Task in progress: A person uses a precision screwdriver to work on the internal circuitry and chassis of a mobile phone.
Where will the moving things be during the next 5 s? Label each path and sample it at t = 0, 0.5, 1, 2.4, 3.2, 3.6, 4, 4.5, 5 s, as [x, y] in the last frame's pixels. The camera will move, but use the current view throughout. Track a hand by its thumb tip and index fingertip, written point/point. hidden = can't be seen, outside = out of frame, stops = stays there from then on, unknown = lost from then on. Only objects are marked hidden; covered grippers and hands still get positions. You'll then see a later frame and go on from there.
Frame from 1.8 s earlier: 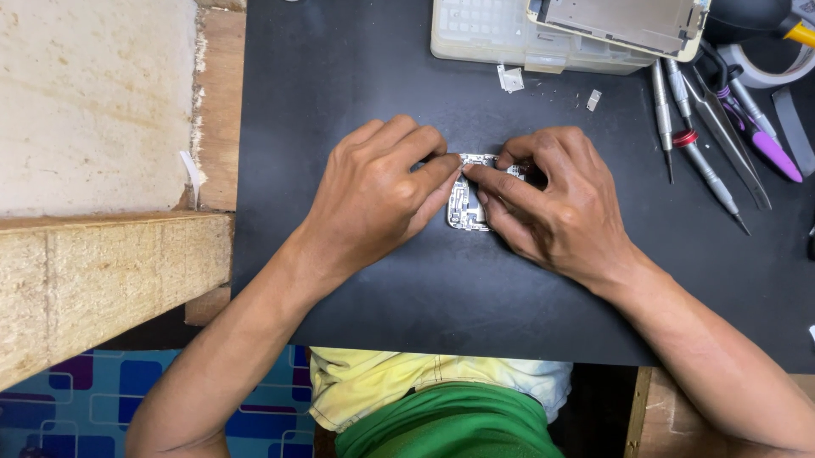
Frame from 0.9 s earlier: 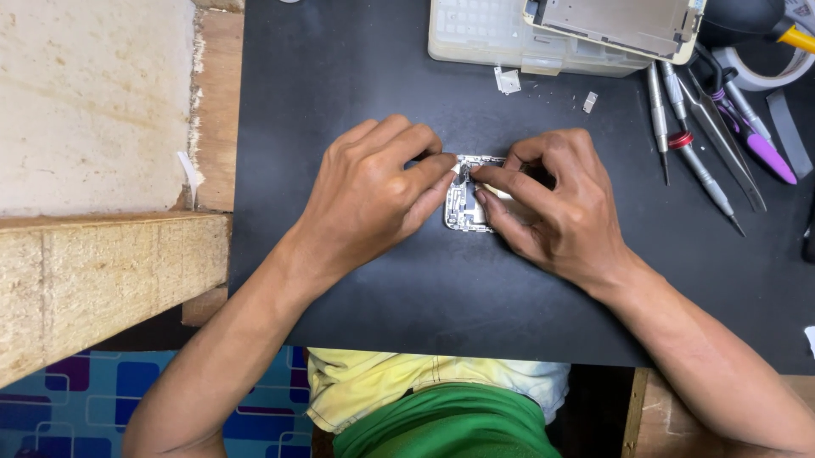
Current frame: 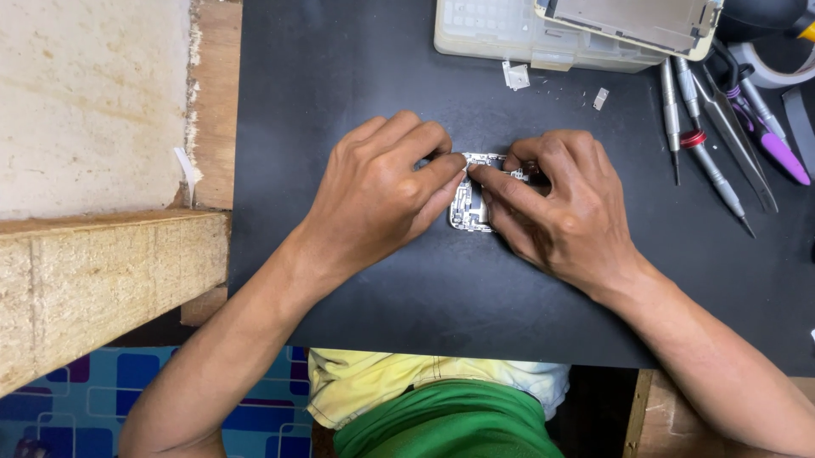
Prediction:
small silver metal bracket: hidden hidden hidden [402, 130] [402, 130] [400, 130] [456, 122] [460, 176] [460, 175]
left hand: [462, 165]/[450, 164] [463, 166]/[453, 167] [464, 180]/[452, 171] [496, 232]/[463, 174] [474, 279]/[448, 195] [414, 248]/[407, 212] [410, 243]/[410, 215] [410, 236]/[416, 213] [415, 244]/[418, 218]
right hand: [487, 182]/[477, 164] [488, 182]/[478, 165] [493, 183]/[479, 166] [485, 199]/[481, 171] [572, 162]/[564, 145] [411, 132]/[404, 114] [455, 126]/[457, 118] [456, 182]/[471, 176] [482, 183]/[486, 169]

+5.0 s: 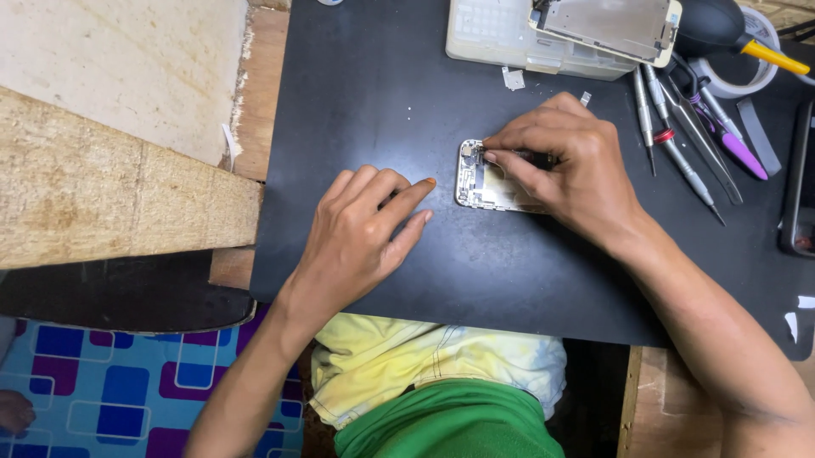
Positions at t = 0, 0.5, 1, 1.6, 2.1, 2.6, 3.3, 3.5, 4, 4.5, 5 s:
left hand: [427, 208]/[431, 184] [463, 183]/[465, 147] [460, 174]/[463, 138] [456, 175]/[460, 144] [447, 171]/[458, 146] [466, 163]/[465, 136] [467, 150]/[459, 164] [467, 149]/[459, 165] [455, 140]/[453, 149] [455, 146]/[449, 158] [469, 156]/[469, 155]
right hand: [484, 159]/[487, 147] [478, 170]/[474, 156] [467, 163]/[477, 147] [463, 157]/[478, 147] [461, 157]/[471, 147] [488, 133]/[494, 136] [482, 158]/[480, 150] [472, 164]/[475, 151] [471, 160]/[469, 150] [474, 165]/[466, 149] [484, 156]/[484, 142]

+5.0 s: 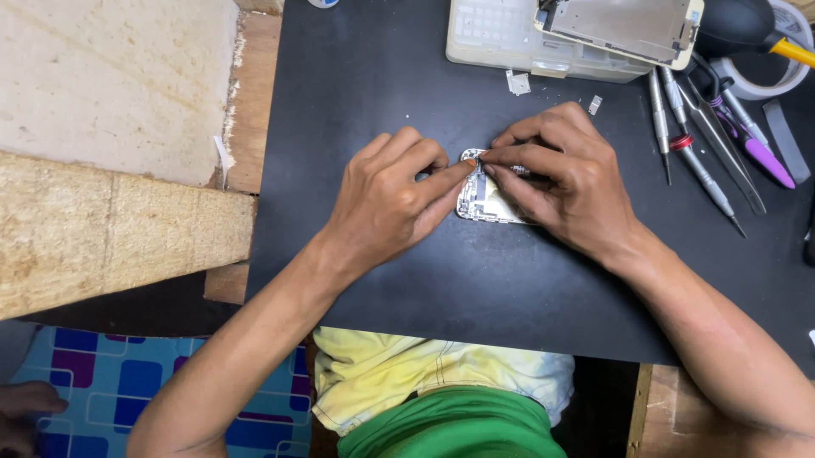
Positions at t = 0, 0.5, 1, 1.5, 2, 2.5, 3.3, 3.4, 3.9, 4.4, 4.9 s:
silver precision screwdriver with red cap: [707, 181] [707, 181] [707, 181] [708, 180] [689, 105] [447, 54] [582, 60] [568, 69] [538, 102] [541, 103] [535, 107]
tiny silver screw: [407, 116] [407, 116] [407, 116] [407, 116] [407, 116] [407, 116] [511, 129] [500, 138] hidden hidden hidden
left hand: [467, 170]/[468, 169] [463, 166]/[462, 164] [467, 183]/[467, 160] [471, 190]/[471, 161] [470, 197]/[463, 164] [467, 196]/[460, 164] [469, 194]/[465, 165] [473, 189]/[466, 164] [472, 185]/[466, 166] [468, 176]/[463, 169] [468, 177]/[463, 171]
right hand: [484, 169]/[484, 155] [484, 167]/[481, 156] [482, 170]/[478, 154] [705, 160]/[697, 147] [718, 75]/[654, 126] [435, 78]/outside [548, 74]/outside [535, 87]/outside [500, 125]/[576, 54] [502, 125]/[578, 52] [497, 132]/[573, 52]

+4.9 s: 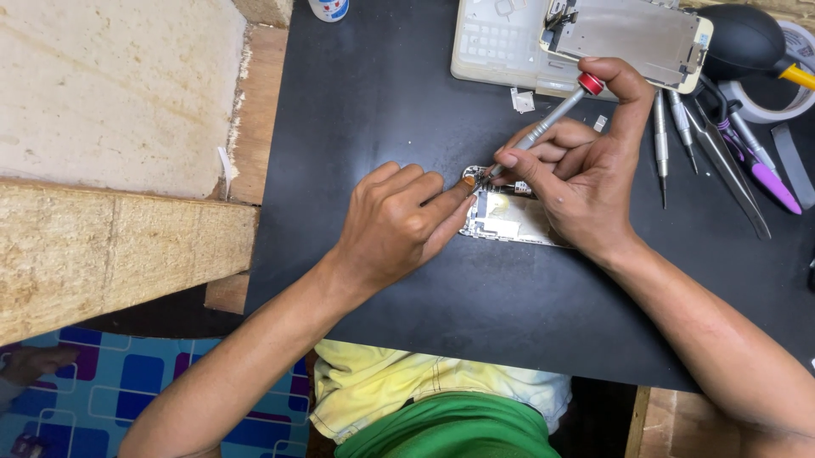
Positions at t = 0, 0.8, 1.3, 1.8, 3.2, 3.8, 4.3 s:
silver precision screwdriver with red cap: [539, 131] [556, 120] [535, 130] [518, 137] [493, 155] [495, 137] [434, 107]
right hand: [500, 152]/[579, 79] [517, 131]/[615, 69] [499, 148]/[582, 101] [486, 163]/[560, 106] [471, 164]/[510, 124] [472, 132]/[533, 85] [428, 114]/[472, 60]

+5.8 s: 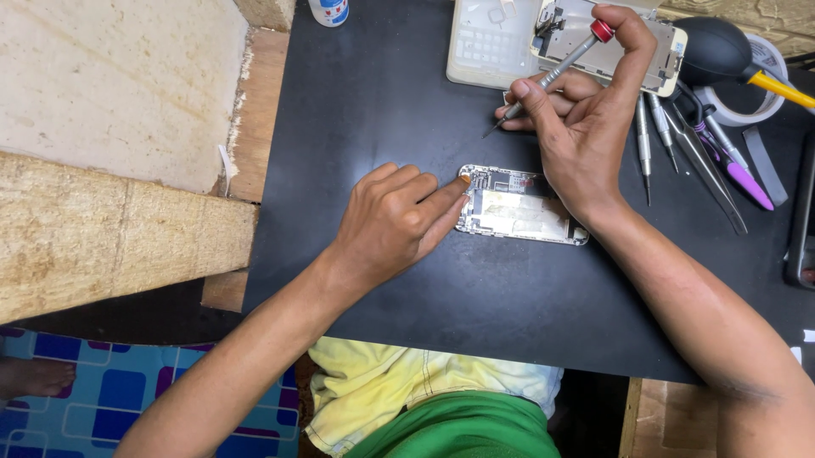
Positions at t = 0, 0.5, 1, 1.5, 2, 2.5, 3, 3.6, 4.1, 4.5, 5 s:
silver precision screwdriver with red cap: [550, 78] [557, 77] [528, 140] [515, 151] [491, 176] [493, 173] [488, 171] [491, 160] [506, 148] [496, 161] [494, 159]
left hand: [463, 194]/[462, 184] [463, 198]/[466, 182] [440, 187]/[447, 178] [443, 187]/[445, 177] [446, 187]/[446, 182] [442, 186]/[446, 182] [441, 186]/[449, 180] [442, 184]/[448, 184] [443, 187]/[450, 179] [447, 188]/[447, 179] [430, 189]/[464, 164]
right hand: [519, 77]/[592, 24] [521, 77]/[601, 24] [486, 152]/[566, 108] [478, 164]/[547, 130] [469, 184]/[512, 155] [472, 180]/[511, 152] [469, 178]/[498, 151] [466, 172]/[502, 130] [485, 164]/[533, 120] [480, 181]/[517, 136] [480, 174]/[512, 132]

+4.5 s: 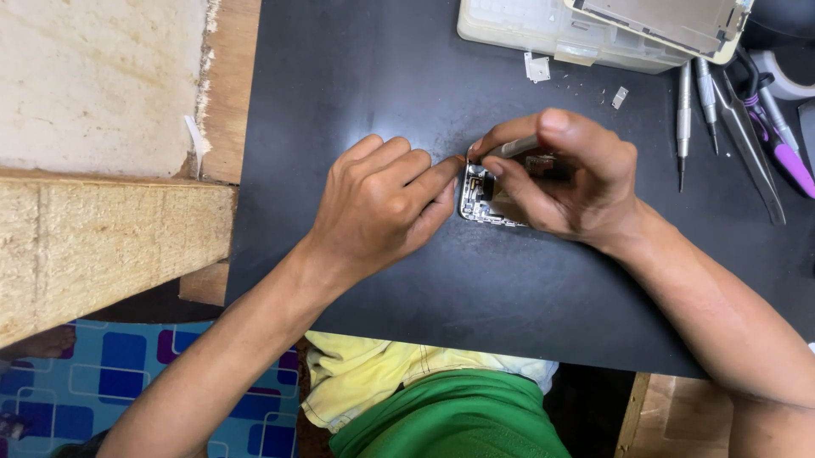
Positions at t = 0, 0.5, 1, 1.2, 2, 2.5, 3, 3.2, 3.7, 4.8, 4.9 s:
silver precision screwdriver with red cap: [517, 148] [514, 144] [567, 106] [580, 97] [592, 107] [593, 95] [581, 105] [592, 114] [593, 81] [561, 105] [556, 103]
left hand: [454, 171]/[455, 161] [434, 170]/[475, 143] [434, 164]/[482, 140] [438, 154]/[481, 138] [442, 155]/[478, 148] [467, 148]/[480, 140] [475, 147]/[476, 144] [477, 142]/[473, 144] [473, 144]/[474, 141] [441, 124]/[446, 117] [441, 122]/[448, 116]
right hand: [494, 167]/[550, 121] [495, 158]/[544, 116] [527, 125]/[636, 60] [536, 125]/[652, 36] [528, 117]/[532, 139] [535, 117]/[610, 53] [531, 140]/[652, 58] [530, 122]/[533, 142] [541, 98]/[665, 24] [523, 120]/[621, 72] [519, 120]/[612, 67]

